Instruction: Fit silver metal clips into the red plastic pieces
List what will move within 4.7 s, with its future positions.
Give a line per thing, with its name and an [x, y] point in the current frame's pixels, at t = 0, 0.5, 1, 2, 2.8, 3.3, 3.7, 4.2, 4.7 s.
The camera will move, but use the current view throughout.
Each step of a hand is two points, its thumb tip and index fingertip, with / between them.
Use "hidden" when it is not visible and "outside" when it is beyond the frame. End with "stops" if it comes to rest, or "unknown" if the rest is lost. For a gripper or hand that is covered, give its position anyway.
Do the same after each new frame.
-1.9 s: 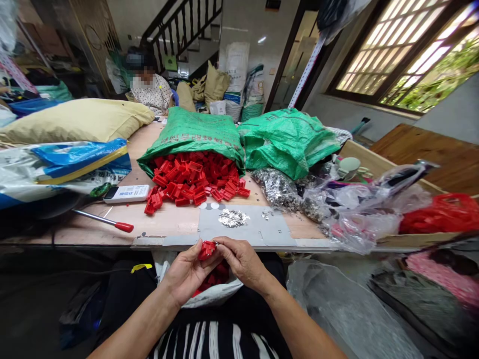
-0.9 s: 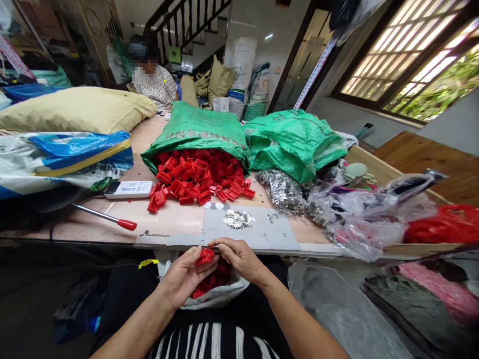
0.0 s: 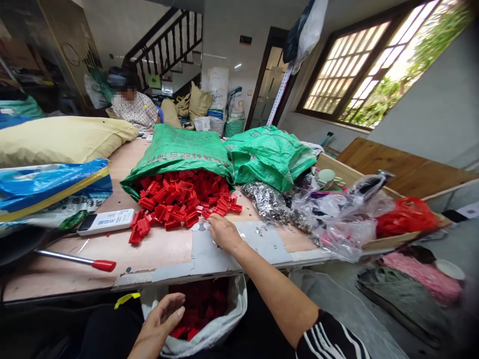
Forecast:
red plastic piece: [207, 213] [202, 301] [204, 302] [204, 284] [204, 288] [204, 290] [204, 286] [206, 287] [208, 291]
small yellow-handled pick tool: [217, 267] [217, 293] [268, 235] [223, 275] [220, 281] [221, 281] [224, 278] stops
left hand: [184, 307]/[185, 298] [205, 298]/[201, 286] [209, 305]/[199, 295] [210, 289]/[207, 273] [203, 288]/[208, 275] [206, 289]/[209, 276] [208, 285]/[207, 274] [204, 287]/[209, 275] [203, 290]/[213, 277]
right hand: [209, 228]/[205, 224] [216, 298]/[209, 297] [265, 236]/[263, 233] [218, 278]/[215, 277] [220, 282]/[214, 284] [219, 284]/[212, 285] [218, 278]/[217, 281] [218, 276]/[222, 284] [219, 278]/[222, 286]

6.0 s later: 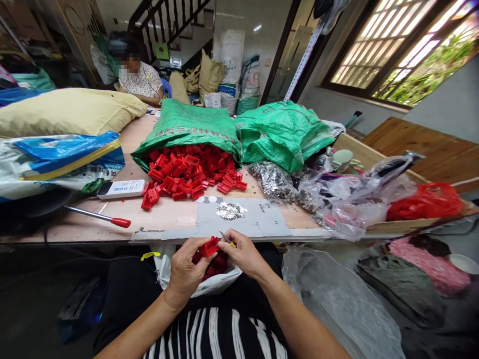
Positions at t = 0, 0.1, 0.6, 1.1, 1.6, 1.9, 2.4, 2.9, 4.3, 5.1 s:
red plastic piece: [210, 247] [210, 248] [212, 249] [213, 248] [213, 252] [212, 252] [212, 248] [217, 256] [213, 248] [214, 254]
left hand: [213, 251]/[213, 240] [213, 251]/[213, 240] [215, 253]/[215, 243] [217, 254]/[215, 244] [219, 255]/[218, 245] [217, 255]/[216, 245] [213, 253]/[214, 243] [210, 260]/[225, 263] [215, 253]/[213, 242] [211, 256]/[216, 246]
right hand: [219, 242]/[225, 247] [218, 243]/[224, 246] [216, 248]/[225, 247] [220, 243]/[225, 245] [216, 250]/[224, 247] [216, 249]/[223, 248] [221, 243]/[222, 248] [219, 250]/[221, 243] [224, 249]/[215, 246] [222, 253]/[214, 246]

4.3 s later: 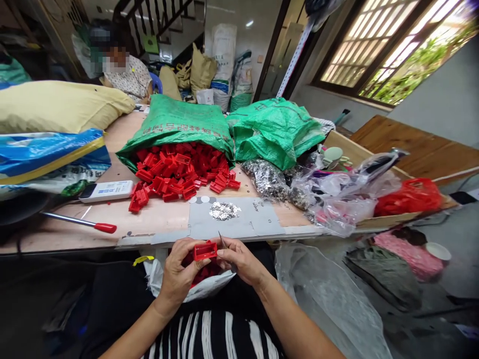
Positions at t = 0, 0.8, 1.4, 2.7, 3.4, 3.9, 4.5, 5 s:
red plastic piece: [205, 251] [207, 257] [199, 248] [196, 246] [195, 245] stops
small yellow-handled pick tool: [223, 244] [224, 245] [268, 208] [263, 217] [243, 213] [260, 205] [243, 215] [213, 242]
left hand: [207, 256]/[205, 244] [203, 259]/[208, 248] [202, 252]/[198, 242] [199, 253]/[195, 239] [198, 251]/[194, 239] [195, 249]/[190, 237] [195, 243]/[192, 227] [196, 240]/[194, 223]
right hand: [217, 251]/[207, 248] [215, 256]/[206, 248] [265, 208]/[265, 206] [256, 217]/[254, 216] [241, 215]/[240, 216] [253, 204]/[254, 205] [236, 219]/[235, 216] [211, 242]/[206, 242]

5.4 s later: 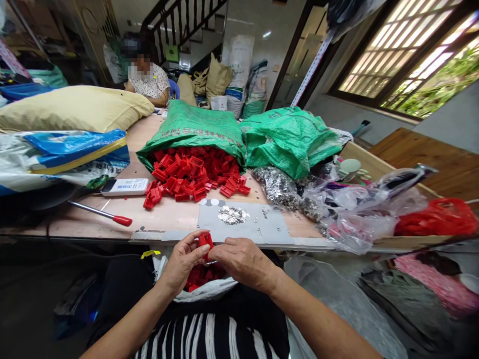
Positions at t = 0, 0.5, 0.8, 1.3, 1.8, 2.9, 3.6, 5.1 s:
red plastic piece: [205, 242] [207, 242] [207, 240] [202, 230] [205, 230] [202, 232] [197, 241] [193, 250]
small yellow-handled pick tool: [222, 244] [224, 243] [225, 242] [218, 233] [217, 236] [215, 234] [213, 245] [203, 244]
left hand: [209, 244]/[210, 231] [210, 241]/[210, 228] [209, 245]/[209, 226] [207, 237]/[208, 224] [209, 237]/[214, 223] [208, 240]/[209, 226] [196, 233]/[191, 239] [190, 243]/[190, 247]
right hand: [215, 257]/[211, 262] [218, 254]/[211, 259] [222, 248]/[217, 242] [220, 238]/[214, 232] [220, 237]/[214, 238] [217, 234]/[212, 235] [214, 247]/[209, 247] [202, 236]/[197, 245]

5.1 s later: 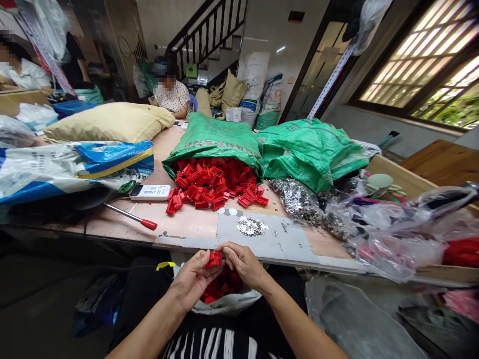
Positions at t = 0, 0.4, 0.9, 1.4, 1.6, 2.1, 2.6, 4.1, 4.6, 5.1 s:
red plastic piece: hidden hidden [211, 207] [211, 251] [215, 258] [219, 260] [222, 257] [221, 256] stops
small yellow-handled pick tool: [224, 255] [224, 258] [225, 261] [225, 264] [244, 258] [285, 235] [290, 233] hidden hidden [250, 257]
left hand: [211, 253]/[211, 257] [205, 263]/[206, 259] [203, 262]/[204, 260] [216, 256]/[215, 245] [219, 260]/[216, 252] [224, 261]/[219, 251] [224, 257]/[221, 251] [229, 264]/[222, 252] [231, 262]/[224, 251] [228, 258]/[222, 249]
right hand: [224, 247]/[217, 255] [216, 228]/[212, 224] [212, 214]/[207, 207] [220, 275]/[211, 268] [239, 265]/[233, 256] [282, 235]/[278, 232] [284, 230]/[283, 231] unknown

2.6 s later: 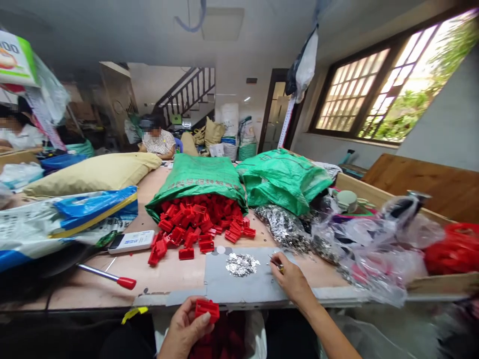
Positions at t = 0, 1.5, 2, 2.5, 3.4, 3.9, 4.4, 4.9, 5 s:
red plastic piece: [207, 310] [207, 309] [208, 306] [204, 306] [200, 312] [201, 311] [208, 321] [206, 315] [209, 321]
small yellow-handled pick tool: [278, 264] hidden hidden [238, 304] [220, 305] [228, 300] [225, 304] [227, 299] [229, 304]
silver metal clip: hidden hidden hidden [222, 307] [209, 302] hidden hidden hidden hidden
left hand: [209, 309]/[207, 303] [215, 318]/[208, 303] [217, 315]/[210, 301] [212, 311]/[206, 299] [207, 318]/[205, 300] [206, 318]/[204, 300] [213, 322]/[215, 306] [213, 323]/[212, 305] [214, 326]/[214, 308]

